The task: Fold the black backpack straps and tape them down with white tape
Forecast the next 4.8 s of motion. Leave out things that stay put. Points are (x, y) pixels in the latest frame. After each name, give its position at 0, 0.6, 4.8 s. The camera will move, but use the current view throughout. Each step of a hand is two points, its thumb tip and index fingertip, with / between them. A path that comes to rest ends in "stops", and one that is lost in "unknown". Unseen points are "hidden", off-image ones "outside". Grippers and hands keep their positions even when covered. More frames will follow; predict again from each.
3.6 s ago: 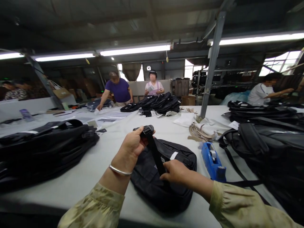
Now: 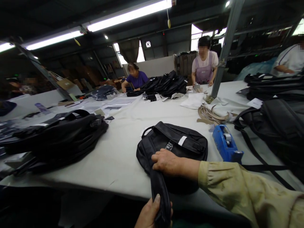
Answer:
left hand: (161, 193)/(165, 196) (160, 177)/(163, 176) unknown
right hand: (157, 169)/(158, 170) (177, 138)/(177, 132) unknown

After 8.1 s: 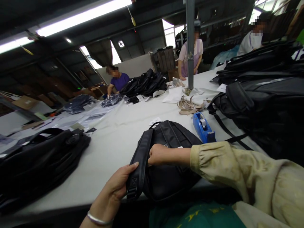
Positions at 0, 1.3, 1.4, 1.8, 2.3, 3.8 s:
right hand: (150, 165)/(153, 164) (137, 163)/(139, 160) (131, 161)/(137, 161) (139, 162)/(134, 160) (135, 165)/(134, 165) (134, 171)/(137, 170)

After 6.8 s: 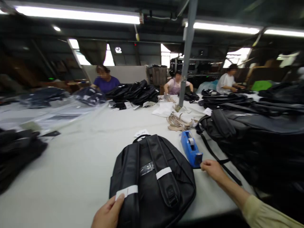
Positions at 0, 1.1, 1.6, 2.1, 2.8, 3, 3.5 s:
black backpack: hidden (152, 187) (151, 186) (152, 184) (153, 182) (152, 184) (153, 179)
white paper strip: hidden (124, 194) (128, 192) (126, 190) (134, 187) (129, 192) (145, 186)
right hand: (200, 165)/(201, 168) (127, 193)/(136, 190) (138, 192)/(142, 190) (137, 187)/(137, 191) (137, 180)/(141, 191) (166, 166)/(166, 173) (188, 183)/(186, 170)

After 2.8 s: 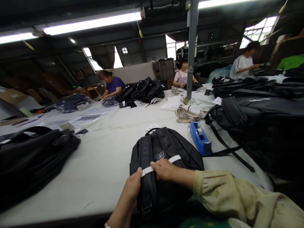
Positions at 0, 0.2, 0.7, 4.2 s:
black backpack: (164, 168) (162, 170) (163, 165) (83, 161)
white paper strip: (148, 170) (144, 174) (157, 170) hidden
left hand: (143, 169)/(147, 174) (139, 181)/(143, 181) (156, 209)/(153, 194) unknown
right hand: (149, 164)/(153, 174) (174, 153)/(175, 159) (196, 169)/(194, 158) (176, 167)/(175, 166)

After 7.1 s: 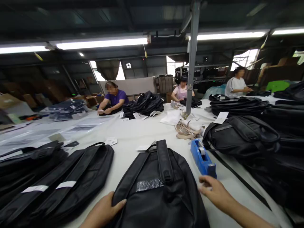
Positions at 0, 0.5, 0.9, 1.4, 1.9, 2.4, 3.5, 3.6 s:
black backpack: (159, 190) (156, 181) (160, 173) (156, 169) (154, 168) (161, 176) (167, 201) (170, 200)
left hand: (125, 199)/(118, 199) (142, 155)/(138, 162) (149, 155)/(147, 155) (147, 156)/(148, 149) (146, 159)/(147, 158) (149, 155)/(142, 154) (164, 148)/(165, 149) (165, 142)/(167, 141)
right hand: (195, 185)/(195, 182) (163, 156)/(165, 156) unknown

